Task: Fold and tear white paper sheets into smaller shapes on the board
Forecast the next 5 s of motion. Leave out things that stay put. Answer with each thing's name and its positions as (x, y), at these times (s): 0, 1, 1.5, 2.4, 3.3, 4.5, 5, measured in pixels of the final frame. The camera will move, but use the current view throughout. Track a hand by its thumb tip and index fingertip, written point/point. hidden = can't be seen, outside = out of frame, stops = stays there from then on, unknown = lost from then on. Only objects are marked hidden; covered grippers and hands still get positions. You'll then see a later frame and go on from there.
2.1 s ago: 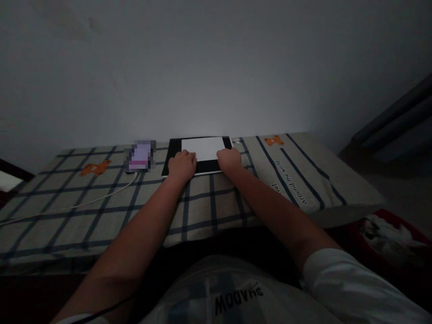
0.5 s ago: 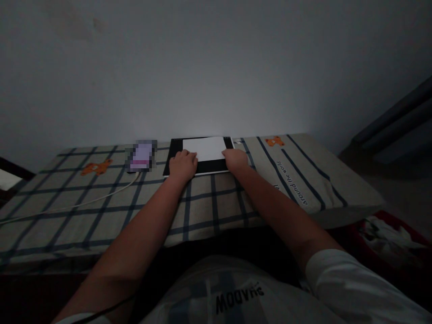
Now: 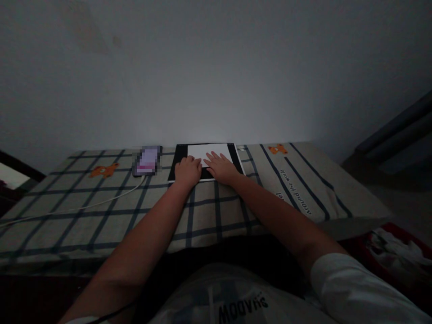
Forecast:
left hand: (201, 164)/(200, 161) (202, 158)/(200, 155) (210, 156)/(199, 147) (199, 166)/(196, 149) (194, 155)/(194, 150) (196, 155)/(197, 149) (198, 155)/(196, 148)
right hand: (208, 169)/(204, 160) (222, 159)/(223, 153) (222, 159)/(223, 152) (222, 159)/(223, 153) (223, 160)/(222, 153) (201, 165)/(203, 156) (221, 162)/(224, 154)

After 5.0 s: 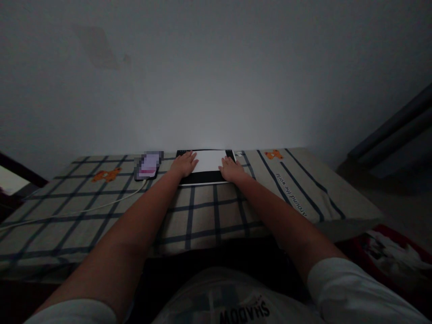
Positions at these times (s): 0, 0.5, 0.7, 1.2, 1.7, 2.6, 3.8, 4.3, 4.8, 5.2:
left hand: (197, 160)/(196, 154) (198, 160)/(196, 154) (198, 160)/(196, 154) (197, 160)/(195, 154) (198, 160)/(196, 153) (202, 169)/(194, 151) (200, 172)/(191, 155) (200, 172)/(199, 158) (199, 167)/(201, 160) (202, 169)/(200, 159)
right hand: (220, 166)/(223, 159) (226, 168)/(225, 161) (229, 168)/(226, 160) (232, 169)/(227, 162) (211, 176)/(211, 166) (219, 168)/(222, 170) (197, 161)/(192, 156) (205, 164)/(206, 165) (215, 172)/(216, 173) (218, 174)/(218, 176)

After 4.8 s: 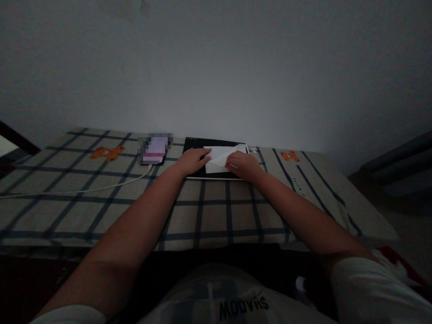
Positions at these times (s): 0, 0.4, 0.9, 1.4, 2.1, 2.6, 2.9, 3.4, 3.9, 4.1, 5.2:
left hand: (210, 157)/(211, 150) (213, 161)/(211, 148) (214, 161)/(211, 148) (216, 165)/(212, 149) (216, 167)/(211, 150) (215, 166)/(213, 151) (216, 171)/(212, 153) (213, 170)/(212, 155) (211, 172)/(212, 154) stops
right hand: (227, 165)/(227, 167) (230, 169)/(229, 170) (233, 174)/(230, 175) (237, 178)/(237, 177) (234, 176)/(235, 176) (225, 172)/(219, 164) (226, 172)/(219, 164) (228, 173)/(217, 168) (230, 172)/(223, 172) stops

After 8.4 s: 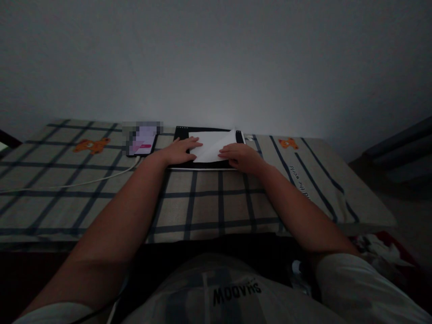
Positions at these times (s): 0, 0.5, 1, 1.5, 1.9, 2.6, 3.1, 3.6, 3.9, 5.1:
right hand: (230, 159)/(218, 158) (230, 162)/(223, 166) (230, 165)/(224, 169) (232, 165)/(226, 167) (228, 165)/(217, 158) (230, 165)/(222, 167) (227, 168)/(221, 172) unknown

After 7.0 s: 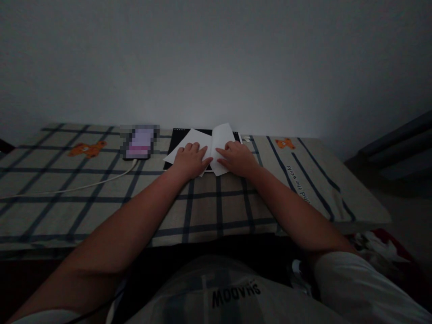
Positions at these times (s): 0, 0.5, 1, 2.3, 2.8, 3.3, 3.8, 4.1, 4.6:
right hand: (219, 160)/(217, 150) (214, 162)/(211, 149) (215, 160)/(214, 148) (213, 164)/(210, 149) stops

